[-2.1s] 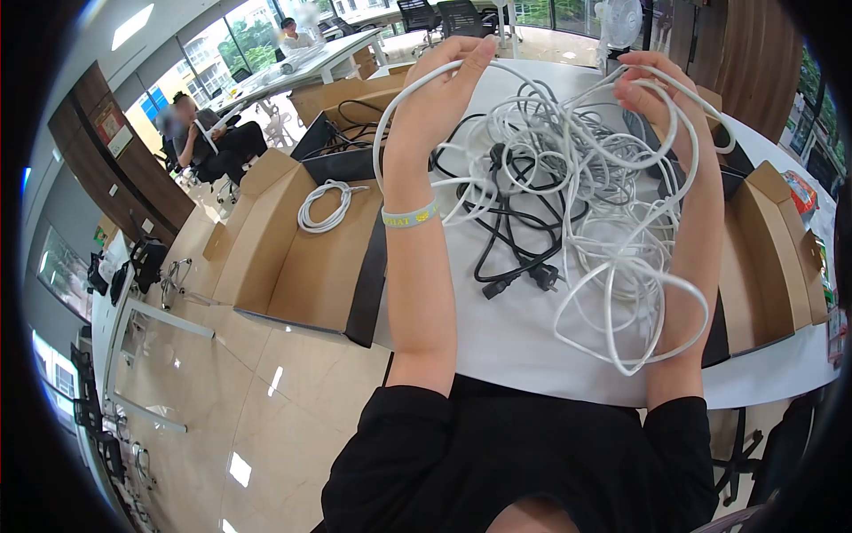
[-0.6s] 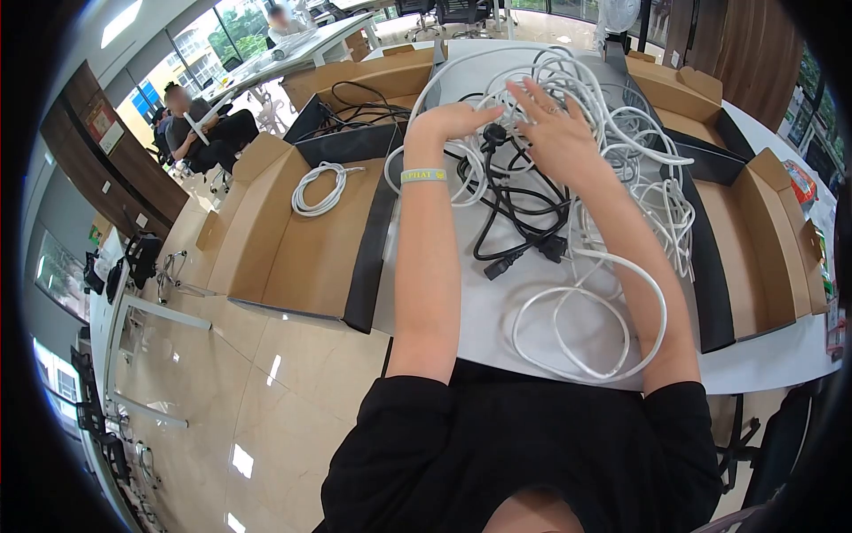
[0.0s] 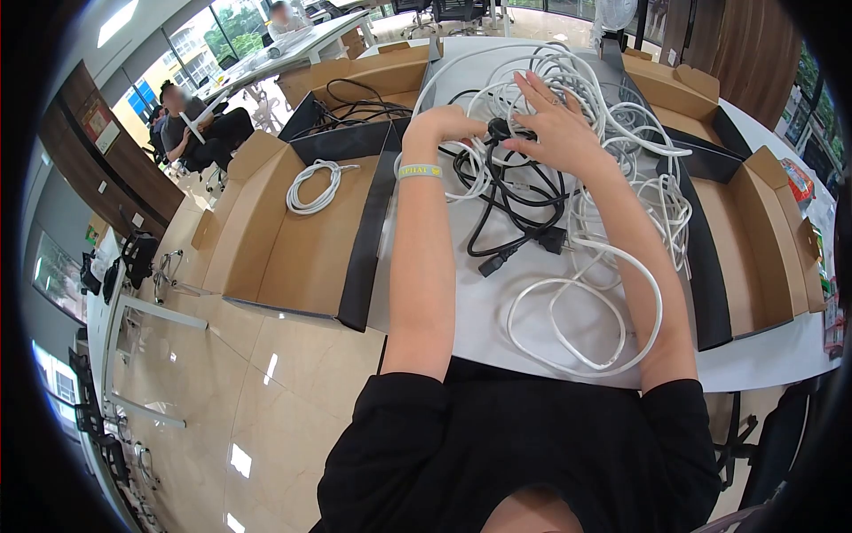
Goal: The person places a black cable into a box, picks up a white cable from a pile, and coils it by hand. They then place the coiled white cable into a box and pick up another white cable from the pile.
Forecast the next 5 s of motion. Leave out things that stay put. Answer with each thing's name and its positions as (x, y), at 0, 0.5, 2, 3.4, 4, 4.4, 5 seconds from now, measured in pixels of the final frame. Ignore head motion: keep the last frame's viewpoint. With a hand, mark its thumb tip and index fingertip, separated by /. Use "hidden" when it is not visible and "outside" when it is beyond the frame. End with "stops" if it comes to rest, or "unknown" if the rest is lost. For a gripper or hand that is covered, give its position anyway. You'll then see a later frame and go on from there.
tangled bunch of white cables: (592, 149) (578, 146) (557, 133) (584, 150) (612, 177) stops
black power cable: (514, 204) (509, 207) (502, 193) (497, 212) (478, 176) stops
left hand: (485, 136)/(465, 144) (471, 113)/(463, 126) (452, 54)/(417, 49) (569, 63)/(516, 39) (619, 133)/(596, 126) (625, 138)/(603, 131) (625, 140)/(606, 133)
right hand: (516, 147)/(522, 123) (516, 162)/(517, 155) (587, 183)/(573, 176) (487, 193)/(506, 188) (435, 288)/(443, 277) (445, 300)/(446, 288) (441, 302)/(448, 285)

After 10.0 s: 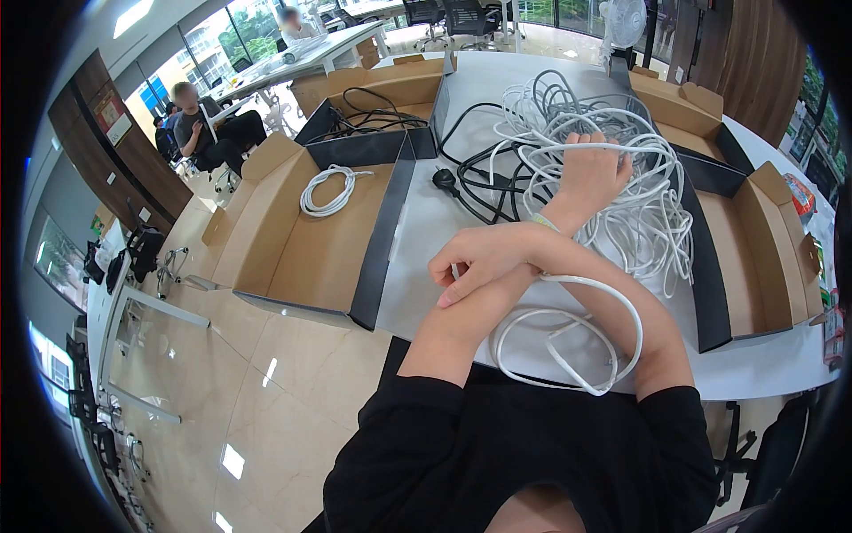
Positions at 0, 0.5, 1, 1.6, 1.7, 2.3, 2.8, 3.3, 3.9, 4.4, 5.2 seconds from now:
right hand: (447, 304)/(458, 289) (447, 306)/(464, 286) (459, 320)/(452, 295) (462, 324)/(458, 300) (463, 325)/(462, 296) (463, 323)/(462, 292) (458, 321)/(466, 293) stops

